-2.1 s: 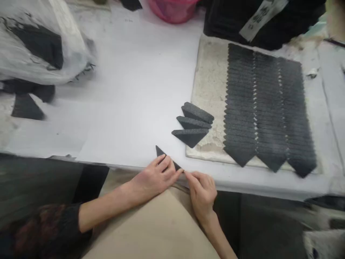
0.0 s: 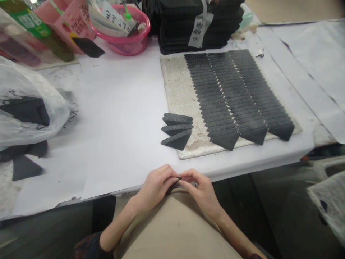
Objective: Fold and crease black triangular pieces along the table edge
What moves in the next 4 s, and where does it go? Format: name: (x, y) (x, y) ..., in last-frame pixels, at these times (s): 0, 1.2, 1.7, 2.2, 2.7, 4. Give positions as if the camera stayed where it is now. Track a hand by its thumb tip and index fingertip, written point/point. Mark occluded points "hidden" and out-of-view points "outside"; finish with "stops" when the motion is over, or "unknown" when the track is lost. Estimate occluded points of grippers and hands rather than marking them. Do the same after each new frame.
black triangular piece: (174, 183) (172, 184) (169, 177) (164, 175) outside hidden
black triangular piece: (177, 141) (177, 141) (177, 141) (177, 141) (177, 141) (165, 170)
left hand: (176, 177)/(178, 181) (172, 177)/(169, 185) (155, 176)/(152, 185) (146, 174)/(148, 180) (1, 133)/(7, 132) (146, 171)/(149, 173)
right hand: (182, 181)/(181, 177) (183, 170)/(184, 176) (185, 162)/(186, 168) (176, 159)/(178, 166) (177, 157)/(180, 162) (165, 168)/(163, 165)

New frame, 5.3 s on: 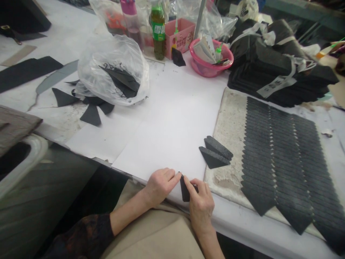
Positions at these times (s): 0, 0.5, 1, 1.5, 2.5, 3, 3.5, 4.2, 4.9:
black triangular piece: (186, 190) (185, 189) (185, 189) (186, 190) (179, 185) (180, 186) (180, 186) (183, 187) (184, 187)
left hand: (177, 178)/(180, 175) (176, 178)/(181, 174) (176, 178)/(181, 174) (176, 177)/(180, 174) (173, 177)/(177, 174) (172, 177)/(179, 173) (172, 180)/(181, 174) (176, 183)/(184, 178) (180, 188)/(188, 182)
right hand: (192, 187)/(185, 176) (192, 187)/(185, 176) (191, 187)/(185, 176) (192, 187)/(186, 177) (184, 181)/(179, 171) (189, 187)/(184, 179) (189, 189)/(184, 180) (195, 195)/(189, 187) (198, 199)/(193, 193)

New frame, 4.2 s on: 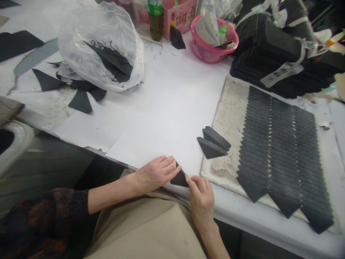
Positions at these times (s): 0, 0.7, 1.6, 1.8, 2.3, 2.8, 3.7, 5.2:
left hand: (172, 172)/(181, 168) (177, 177)/(185, 171) (180, 182)/(187, 176) (180, 183)/(188, 177) (184, 185)/(191, 181) (185, 190)/(192, 184) (185, 191)/(193, 185) (183, 191)/(189, 185)
right hand: (192, 184)/(186, 176) (194, 188)/(189, 182) (197, 190)/(192, 185) (197, 191)/(193, 186) (197, 191)/(193, 187) (198, 191)/(194, 189) (200, 194)/(196, 189) (193, 188)/(194, 187)

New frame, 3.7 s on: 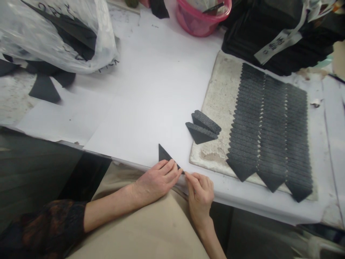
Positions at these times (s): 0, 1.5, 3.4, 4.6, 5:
black triangular piece: (200, 134) (200, 134) (200, 134) (172, 167) (171, 167)
left hand: (174, 177)/(182, 171) (172, 177)/(178, 171) (75, 55)/(83, 62) (159, 158)/(160, 161) (163, 156)/(162, 158)
right hand: (189, 179)/(185, 174) (182, 173)/(183, 172) (191, 160)/(190, 160) (177, 167)/(174, 161) (173, 164)/(174, 160)

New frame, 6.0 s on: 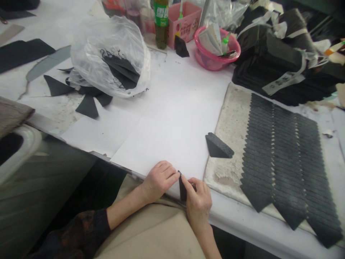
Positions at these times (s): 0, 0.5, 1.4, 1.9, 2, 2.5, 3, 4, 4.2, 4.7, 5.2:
black triangular piece: (184, 189) (183, 189) (183, 188) (182, 187) (178, 181) (177, 178) (178, 178) (181, 181) stops
left hand: (177, 177)/(180, 176) (176, 177)/(181, 175) (176, 177)/(180, 175) (176, 176)/(179, 172) (172, 170)/(176, 166) (170, 169)/(176, 166) (168, 171)/(176, 165) (170, 176)/(180, 169) (170, 176)/(180, 170) (174, 179)/(182, 173) (179, 184)/(186, 177)
right hand: (189, 185)/(183, 176) (188, 185)/(182, 176) (189, 184)/(182, 176) (187, 181)/(181, 173) (183, 176)/(178, 168) (183, 175)/(179, 169) (185, 181)/(181, 173) (191, 185)/(186, 181) (194, 190)/(189, 183) (195, 193)/(190, 184) (195, 194)/(190, 184)

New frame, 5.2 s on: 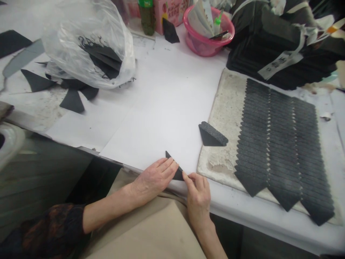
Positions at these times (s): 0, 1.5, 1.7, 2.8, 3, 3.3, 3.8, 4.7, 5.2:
left hand: (171, 174)/(179, 167) (179, 182)/(186, 173) (179, 182)/(186, 174) (180, 184)/(189, 178) (180, 184)/(188, 178) (181, 185)/(189, 178) (180, 185)/(189, 178) (180, 184)/(187, 177) (170, 171)/(177, 164)
right hand: (188, 182)/(183, 173) (193, 184)/(190, 181) (194, 184)/(191, 183) (194, 185)/(192, 184) (194, 185)/(192, 183) (195, 185)/(191, 182) (197, 188)/(191, 181) (192, 186)/(189, 179) (191, 184)/(191, 180)

